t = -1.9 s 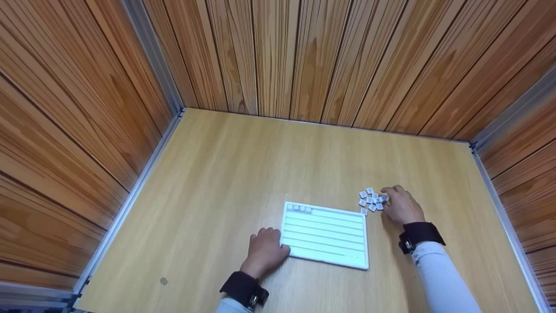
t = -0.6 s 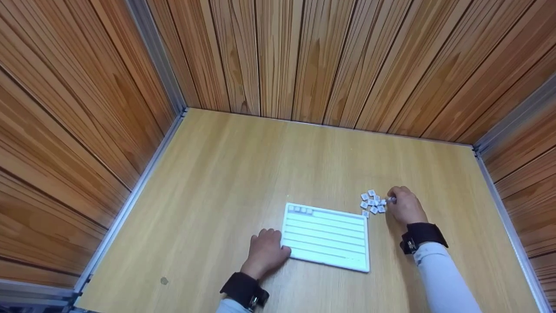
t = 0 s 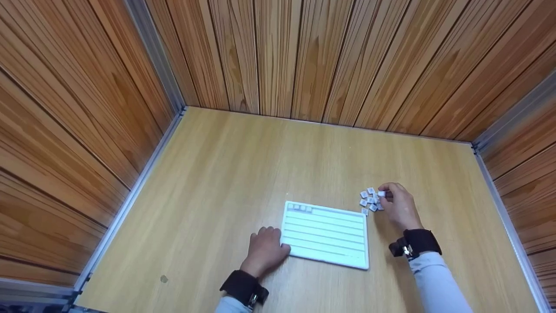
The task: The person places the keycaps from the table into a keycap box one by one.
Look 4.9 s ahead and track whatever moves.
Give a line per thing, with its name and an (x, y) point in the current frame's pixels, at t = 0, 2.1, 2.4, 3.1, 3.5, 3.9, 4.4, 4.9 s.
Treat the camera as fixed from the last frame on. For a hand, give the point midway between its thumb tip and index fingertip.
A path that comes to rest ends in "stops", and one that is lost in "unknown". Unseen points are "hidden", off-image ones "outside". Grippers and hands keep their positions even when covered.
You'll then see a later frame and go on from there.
white keycap: (381, 194) (326, 209) (320, 210) (314, 209) stops
right hand: (385, 195) (329, 210) (323, 210) (318, 211) (317, 212) (319, 209) (337, 201) (364, 198)

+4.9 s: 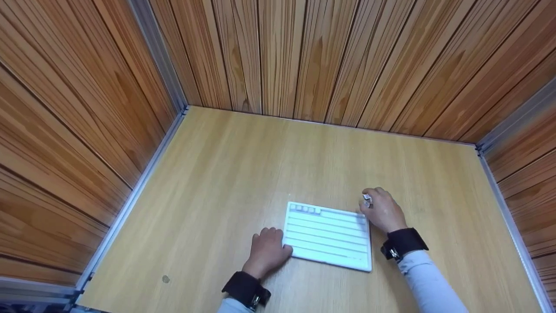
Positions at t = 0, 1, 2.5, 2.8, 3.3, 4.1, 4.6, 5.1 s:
white keycap: (385, 201) (385, 201) (385, 198) (381, 198) (375, 198) (359, 201) (345, 205) (330, 209)
right hand: (367, 199) (387, 200) (387, 198) (384, 198) (376, 198) (359, 202) (347, 205) (334, 211)

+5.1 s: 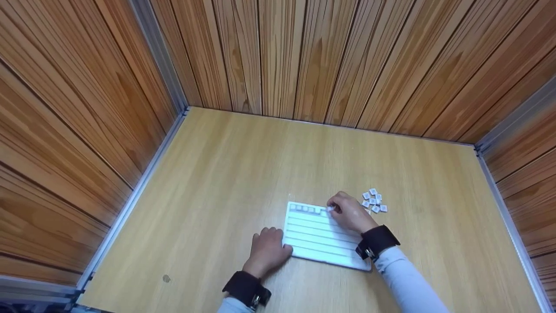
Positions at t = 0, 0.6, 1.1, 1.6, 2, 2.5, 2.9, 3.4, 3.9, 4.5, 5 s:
right hand: (334, 210) (328, 212) (327, 213) (327, 213) (326, 213) (330, 208) (343, 203) (368, 202) (384, 207) stops

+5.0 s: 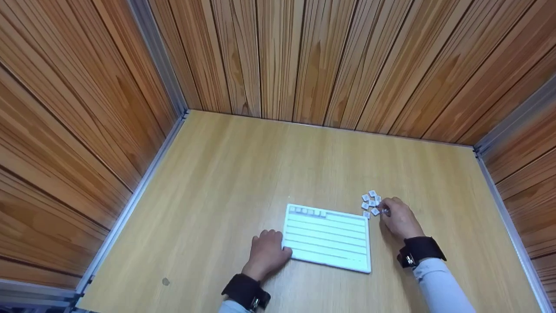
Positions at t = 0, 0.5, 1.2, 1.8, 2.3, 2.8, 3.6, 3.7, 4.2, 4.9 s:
white keycap: (385, 210) (381, 206) (361, 206) (344, 212) (329, 214) stops
right hand: (383, 212) (383, 207) (362, 208) (344, 213) (334, 216) (331, 216) (352, 210) (358, 209) (374, 206) (381, 205)

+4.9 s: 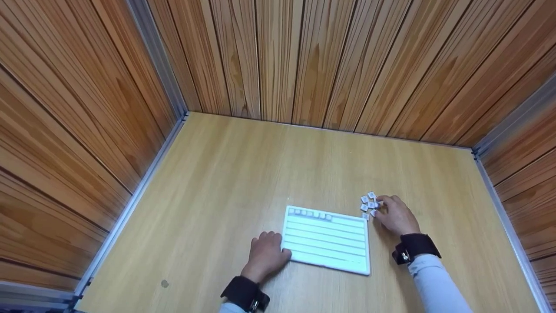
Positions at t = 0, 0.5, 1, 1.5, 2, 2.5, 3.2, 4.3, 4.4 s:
white keycap: (380, 203) (376, 206) (378, 207) (375, 203) (364, 204) (355, 205) (339, 214) (334, 218) (334, 218)
right hand: (380, 207) (379, 207) (380, 209) (376, 205) (365, 205) (355, 208) (340, 216) (337, 219) (337, 219)

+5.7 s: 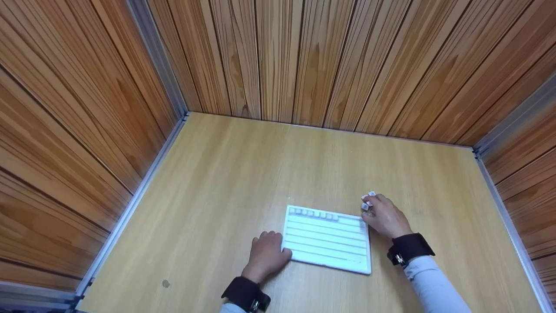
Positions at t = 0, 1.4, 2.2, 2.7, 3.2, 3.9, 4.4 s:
white keycap: hidden (379, 197) (379, 198) (385, 200) (385, 198) (378, 197) (363, 206)
right hand: (367, 208) (381, 199) (382, 202) (387, 201) (387, 198) (381, 197) (366, 206)

